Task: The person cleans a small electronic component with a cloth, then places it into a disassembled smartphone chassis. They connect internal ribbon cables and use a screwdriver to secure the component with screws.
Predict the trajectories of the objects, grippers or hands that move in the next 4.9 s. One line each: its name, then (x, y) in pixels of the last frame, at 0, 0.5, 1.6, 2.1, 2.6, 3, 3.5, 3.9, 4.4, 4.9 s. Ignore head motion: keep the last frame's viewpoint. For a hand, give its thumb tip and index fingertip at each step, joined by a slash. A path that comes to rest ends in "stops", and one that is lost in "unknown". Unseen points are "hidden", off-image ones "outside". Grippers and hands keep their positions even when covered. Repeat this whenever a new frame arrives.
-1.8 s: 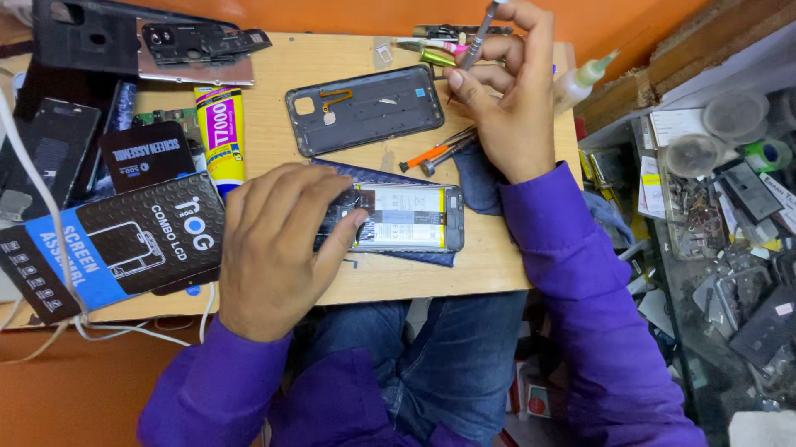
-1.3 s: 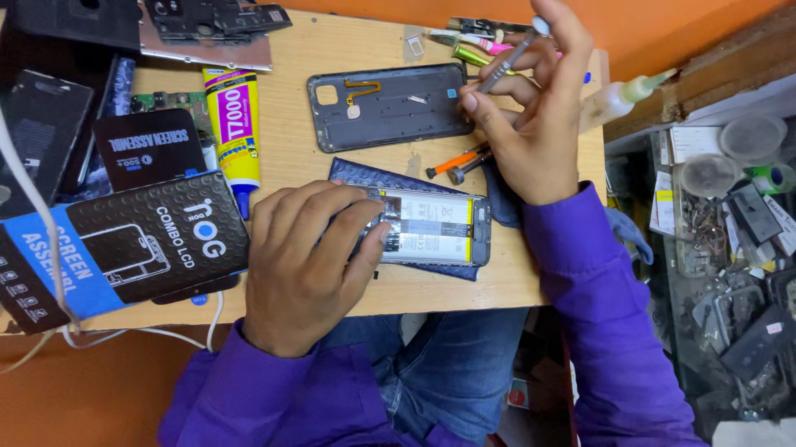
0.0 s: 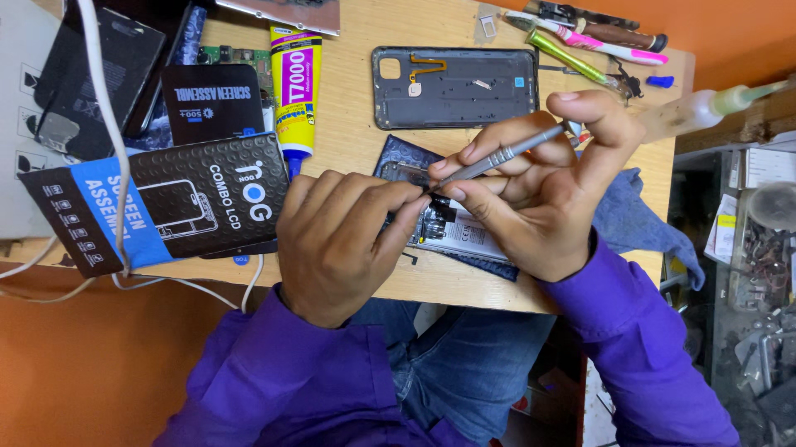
grey precision screwdriver: (500, 156) (493, 132) (445, 134) (441, 140) (590, 21) (596, 31) (552, 91) (498, 122) (496, 143) (501, 146)
opened smartphone chassis with battery: (445, 219) (449, 213) (443, 223) (444, 223) (495, 230) (501, 232) (491, 234) stops
left hand: (425, 201)/(409, 190) (413, 198)/(412, 171) (419, 207)/(409, 177) (448, 243)/(408, 176) (470, 281)/(449, 201) (459, 275)/(453, 194) (441, 206)/(421, 174) (435, 204)/(416, 197) (435, 207)/(408, 201) (434, 206)/(409, 199)
right hand: (461, 183)/(544, 98) (453, 165)/(535, 82) (429, 157)/(447, 89) (438, 156)/(452, 77) (549, 56)/outside (563, 60)/outside (509, 115)/outside (451, 162)/(551, 40) (455, 171)/(553, 82) (456, 173)/(555, 85)

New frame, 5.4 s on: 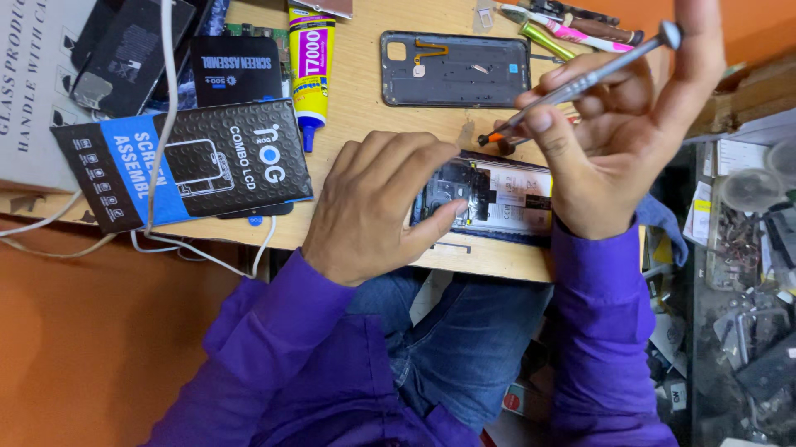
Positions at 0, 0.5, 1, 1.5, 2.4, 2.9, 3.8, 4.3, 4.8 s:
grey precision screwdriver: (576, 87) (536, 145) (501, 143) (504, 138) (525, 16) (562, 60) (526, 122) (510, 156) (545, 179)
left hand: (452, 206)/(445, 148) (449, 211)/(444, 173) (450, 211)/(443, 172) (447, 213)/(443, 171) (459, 200)/(442, 131) (436, 169)/(419, 137) (432, 162)/(418, 153) (436, 178)/(431, 157) (452, 211)/(452, 175)
right hand: (523, 117)/(682, 25) (502, 162)/(603, 105) (483, 164)/(531, 113) (475, 160)/(523, 91) (502, 58)/outside (529, 83)/outside (488, 136)/(615, 69) (479, 169)/(611, 113) (510, 194)/(628, 158)

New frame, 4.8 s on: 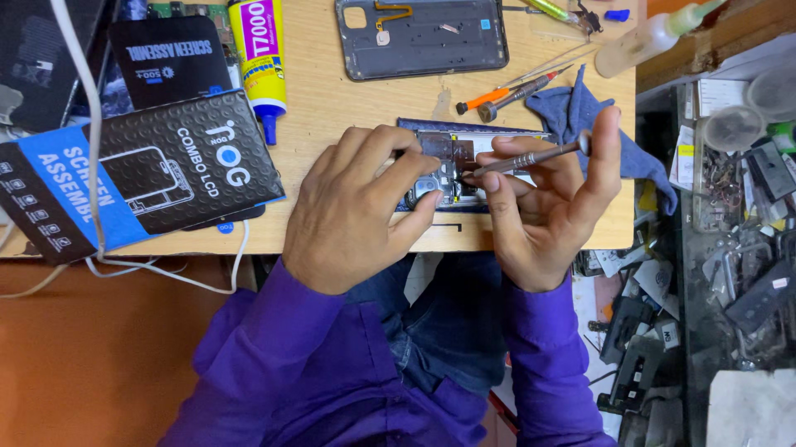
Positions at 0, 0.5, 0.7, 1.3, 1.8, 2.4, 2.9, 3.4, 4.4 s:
grey precision screwdriver: (527, 159) (498, 162) (495, 160) (495, 162) (599, 158) (537, 151) (507, 150) (503, 159) (467, 177)
left hand: (434, 202)/(431, 165) (431, 204)/(425, 168) (429, 202)/(422, 169) (427, 53)/(418, 48) (436, 16)/(427, 1) (432, 180)/(428, 163) (429, 181)/(417, 162) (427, 178)/(418, 162) (430, 218)/(417, 184)
right hand: (493, 177)/(610, 131) (461, 173)/(518, 118) (463, 167)/(522, 105) (470, 177)/(521, 119) (564, 158)/(688, 122) (498, 162)/(635, 110) (470, 156)/(586, 109) (465, 164)/(564, 132) (433, 176)/(497, 143)

